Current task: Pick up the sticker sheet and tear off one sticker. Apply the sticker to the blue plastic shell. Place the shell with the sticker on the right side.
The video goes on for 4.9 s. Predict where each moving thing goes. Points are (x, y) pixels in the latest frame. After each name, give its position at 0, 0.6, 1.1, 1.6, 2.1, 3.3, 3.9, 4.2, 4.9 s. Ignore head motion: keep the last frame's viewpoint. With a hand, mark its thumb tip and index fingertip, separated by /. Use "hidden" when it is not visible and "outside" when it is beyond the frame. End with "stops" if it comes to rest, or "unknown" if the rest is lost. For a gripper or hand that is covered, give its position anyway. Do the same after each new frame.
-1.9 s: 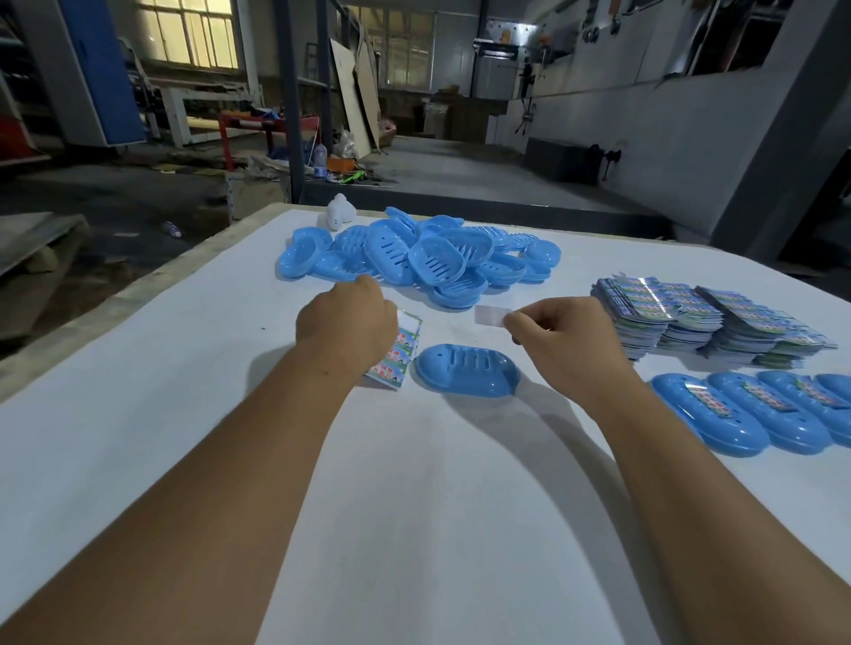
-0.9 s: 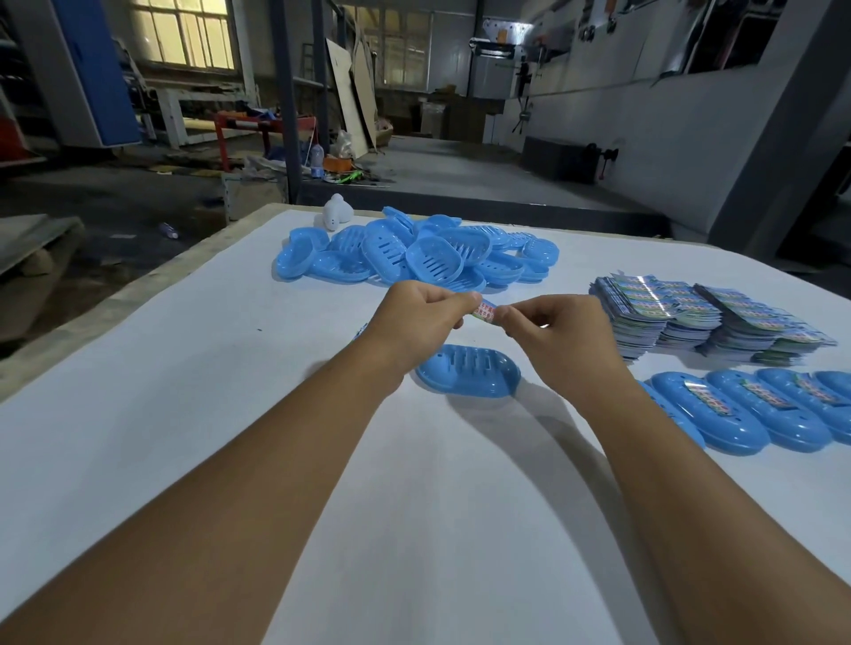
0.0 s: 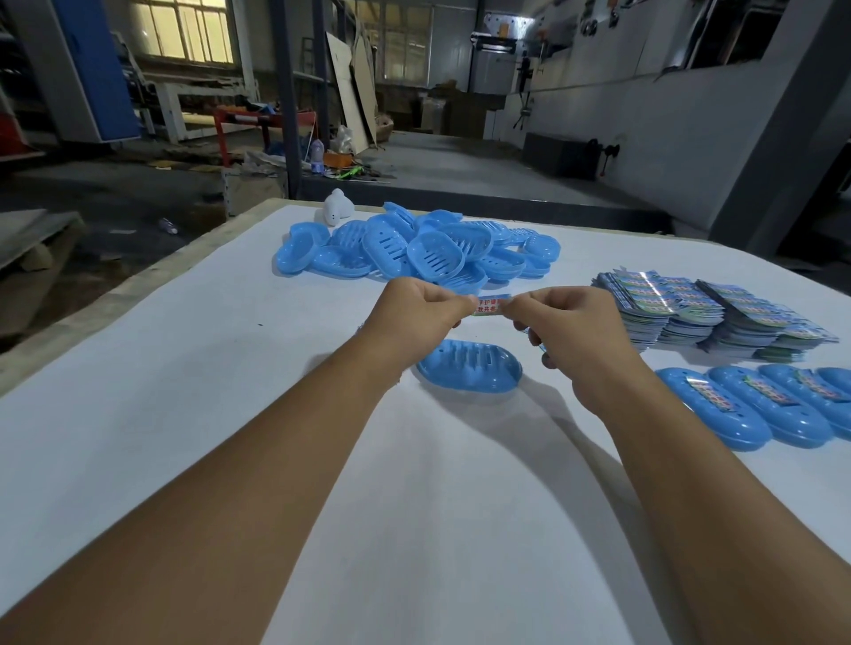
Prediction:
blue plastic shell: (469, 366) (469, 366) (472, 369) (473, 374) (465, 367) (634, 418) hidden hidden hidden
blue plastic shell: (461, 278) (461, 278) (461, 278) (461, 278) (461, 278) (461, 278) (461, 278) (447, 285) (473, 324)
small colorful sticker: (489, 306) (481, 319) (468, 353) (465, 352) (462, 351) hidden hidden hidden hidden
left hand: (476, 290)/(471, 308) (467, 313)/(451, 329) (456, 346)/(431, 359) (467, 338)/(434, 336) (422, 286)/(401, 318) (388, 310)/(373, 304) (405, 308)/(393, 301) (407, 300)/(396, 295) (477, 348)/(458, 303)
right hand: (502, 301)/(505, 317) (495, 310)/(511, 338) (478, 346)/(499, 364) (478, 346)/(507, 369) (464, 345)/(474, 313) (548, 355)/(537, 326) (471, 312)/(472, 269) (462, 295)/(466, 293) (522, 308)/(504, 305)

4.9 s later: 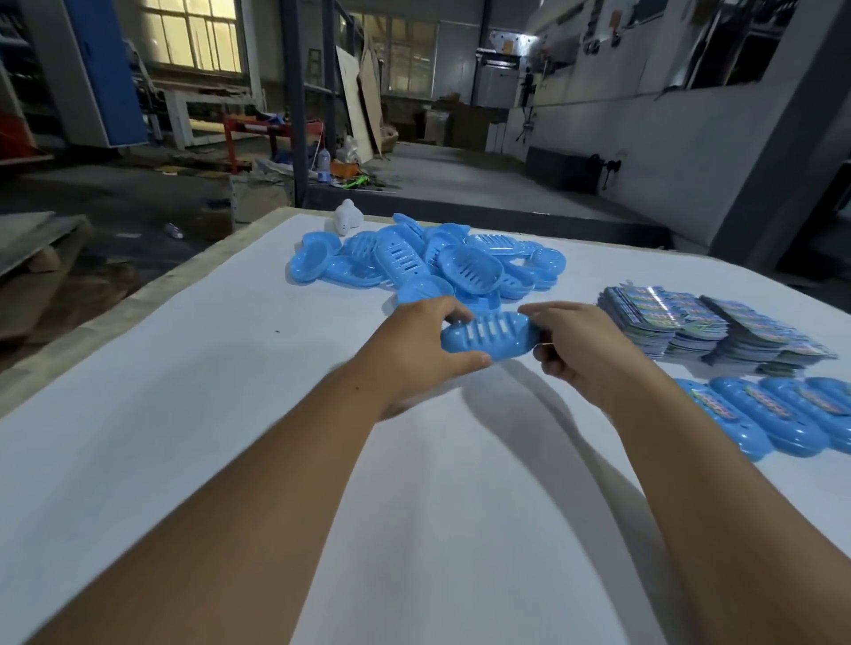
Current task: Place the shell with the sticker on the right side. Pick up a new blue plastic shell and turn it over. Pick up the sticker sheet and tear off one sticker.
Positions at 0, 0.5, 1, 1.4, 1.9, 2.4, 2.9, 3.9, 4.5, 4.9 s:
blue plastic shell: (489, 335) (487, 369) (484, 368) (492, 370) stops
sticker sheet: (403, 367) (400, 362) (397, 343) (478, 329) (485, 333) (492, 343) (417, 347) (415, 380) stops
small colorful sticker: hidden hidden hidden (476, 314) (480, 319) (485, 329) (503, 322) (484, 310) (492, 331) (478, 326)
small colorful sticker: hidden hidden hidden (477, 338) (484, 343) (449, 348) (419, 353) hidden hidden hidden
small colorful sticker: hidden hidden hidden (476, 362) (486, 367) (446, 369) (410, 371) hidden hidden hidden
left hand: (491, 359)/(472, 314) (408, 328)/(377, 320) (408, 333)/(400, 325) (458, 314)/(459, 323) (454, 318)/(459, 336) (472, 327)/(475, 339) (403, 305)/(386, 327) (483, 299)/(482, 324) (489, 331)/(461, 353) (480, 315)/(453, 333)
right hand: (533, 320)/(515, 317) (494, 351)/(497, 342) (495, 337)/(498, 327) (493, 312)/(492, 300) (493, 312)/(497, 298) (484, 314)/(482, 331) (522, 316)/(516, 339) (482, 307)/(476, 328) (502, 313)/(491, 315) (486, 318)/(488, 314)

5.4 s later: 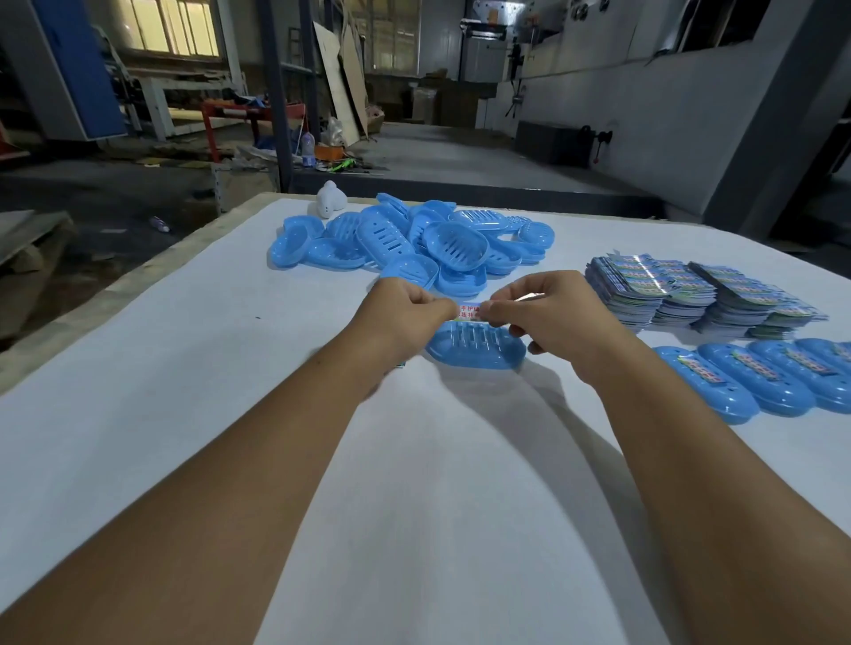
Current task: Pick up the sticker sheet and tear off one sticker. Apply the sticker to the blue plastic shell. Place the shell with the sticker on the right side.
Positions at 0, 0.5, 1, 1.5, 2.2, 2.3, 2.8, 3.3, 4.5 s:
blue plastic shell: (475, 344) (478, 347) (480, 351) (475, 346) (582, 402) (603, 401) (610, 399) (610, 399) hidden
blue plastic shell: (408, 270) (408, 270) (408, 270) (408, 270) (408, 270) (408, 270) (416, 270) (409, 279) (470, 339)
sticker sheet: (398, 359) (398, 359) (398, 359) hidden hidden hidden hidden hidden (378, 342)
small colorful sticker: (468, 313) (474, 330) (476, 334) (472, 331) (589, 390) (611, 389) hidden hidden hidden
left hand: (454, 308)/(442, 327) (462, 323)/(449, 340) (463, 323)/(440, 339) (453, 301)/(424, 317) (429, 303)/(413, 314) (427, 304)/(413, 313) (435, 298)/(418, 296) (403, 294)/(405, 278) (392, 327)/(368, 301)
right hand: (478, 305)/(490, 312) (482, 324)/(498, 331) (480, 327)/(494, 335) (477, 309)/(494, 310) (537, 382)/(580, 378) (560, 382)/(570, 365) (561, 342)/(533, 335) (506, 336)/(501, 318) (462, 362)/(469, 310)

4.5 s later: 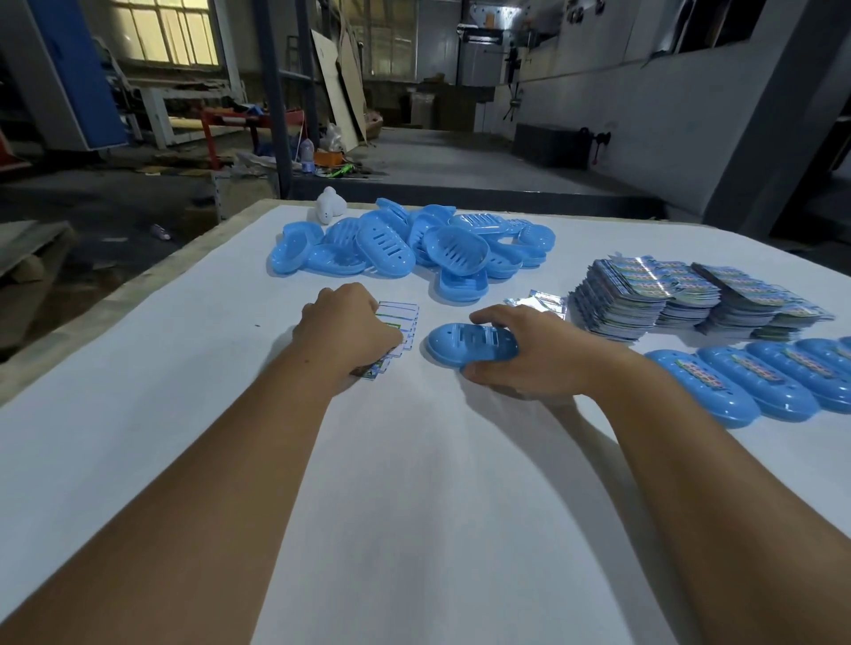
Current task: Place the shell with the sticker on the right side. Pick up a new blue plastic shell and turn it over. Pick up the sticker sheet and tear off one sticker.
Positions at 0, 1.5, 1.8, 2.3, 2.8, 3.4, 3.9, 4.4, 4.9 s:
sticker sheet: (379, 348) (473, 297) (469, 295) (462, 289) (418, 292) hidden hidden hidden (359, 341)
small colorful sticker: hidden (471, 310) (466, 314) (483, 312) (497, 306) (482, 300) (465, 294) (478, 300) (475, 327)
small colorful sticker: hidden (477, 333) (470, 330) (458, 326) (420, 312) hidden hidden hidden hidden
left hand: (393, 333)/(369, 307) (454, 303)/(449, 275) (462, 303)/(457, 278) (430, 287)/(438, 270) (379, 284)/(389, 253) (446, 294)/(445, 310) (463, 287)/(468, 299) (462, 284)/(461, 301) (461, 318)/(451, 334)
right hand: (464, 368)/(471, 315) (481, 302)/(500, 305) (460, 306)/(472, 330) (492, 304)/(486, 328) (513, 302)/(505, 329) (504, 299)/(510, 320) (470, 294)/(470, 316) (502, 296)/(501, 321) (487, 320)/(520, 347)

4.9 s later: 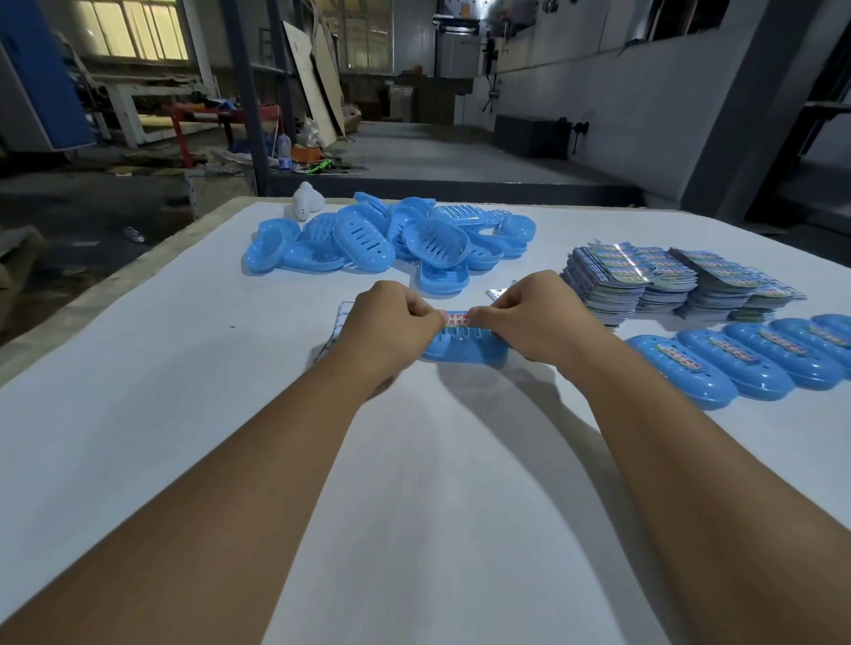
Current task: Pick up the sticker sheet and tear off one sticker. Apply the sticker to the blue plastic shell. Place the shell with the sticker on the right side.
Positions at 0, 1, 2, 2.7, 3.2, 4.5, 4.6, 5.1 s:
blue plastic shell: (463, 340) (464, 345) (557, 395) (581, 382) hidden hidden hidden hidden
blue plastic shell: (441, 277) (441, 277) (441, 277) (452, 272) (451, 266) (457, 331) stops
sticker sheet: (328, 346) (328, 346) (328, 346) (328, 346) (328, 346) (369, 323) (374, 316) (441, 253)
small colorful sticker: hidden hidden hidden hidden hidden (370, 350) (382, 336) (450, 293)
left hand: (442, 311)/(432, 327) (449, 314)/(426, 325) (407, 296)/(392, 313) (441, 282)/(440, 269) (446, 267)/(436, 273) (363, 326)/(338, 295) (376, 305)/(359, 304) (426, 278)/(430, 299)
right hand: (468, 312)/(502, 338) (467, 318)/(496, 327) (506, 375)/(543, 377) (517, 323)/(487, 321) (493, 313)/(480, 295) (445, 351)/(467, 310) (446, 347)/(466, 307) (466, 281)/(469, 265)

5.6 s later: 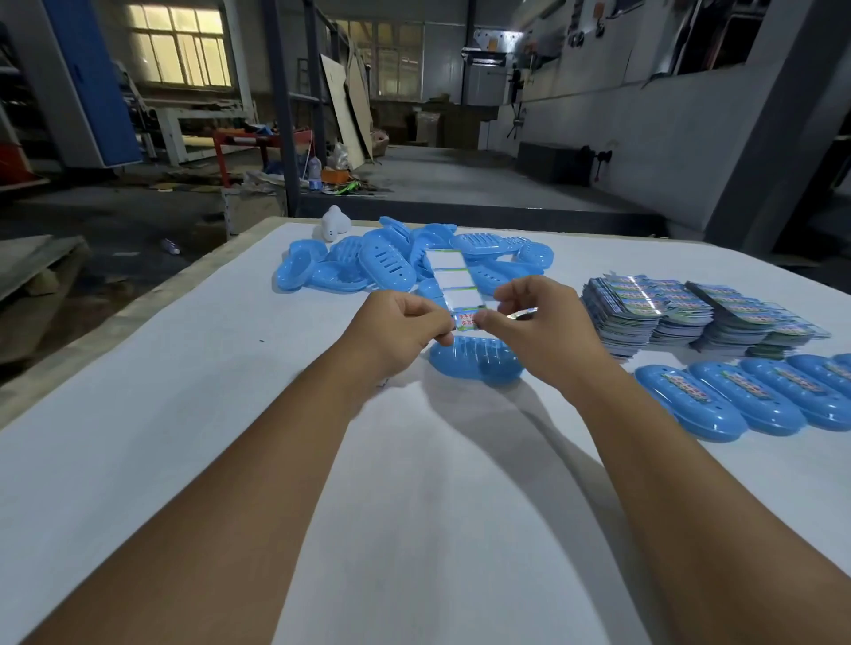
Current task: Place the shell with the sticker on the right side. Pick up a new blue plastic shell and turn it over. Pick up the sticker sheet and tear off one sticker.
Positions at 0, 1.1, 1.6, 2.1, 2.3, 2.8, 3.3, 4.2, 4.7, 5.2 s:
sticker sheet: (455, 287) (428, 310) (390, 340) (365, 344) stops
small colorful sticker: (464, 319) (493, 324) (477, 327) (477, 318) (475, 320) (478, 318) (481, 321) (477, 346) stops
left hand: (449, 320)/(454, 335) (400, 308)/(397, 332) (366, 330)/(345, 335) (479, 314)/(482, 332) (477, 314)/(477, 321) (476, 305)/(473, 320) (469, 309)/(467, 329) (464, 341)/(452, 357) (470, 335)/(442, 335) (445, 316)/(435, 331)
right hand: (477, 309)/(493, 299) (517, 321)/(529, 345) (502, 322)/(516, 343) (491, 309)/(497, 328) (486, 311)/(496, 330) (488, 307)/(489, 326) (500, 313)/(510, 335) (483, 343)/(505, 357) (480, 341)/(514, 350) (559, 284)/(551, 285)

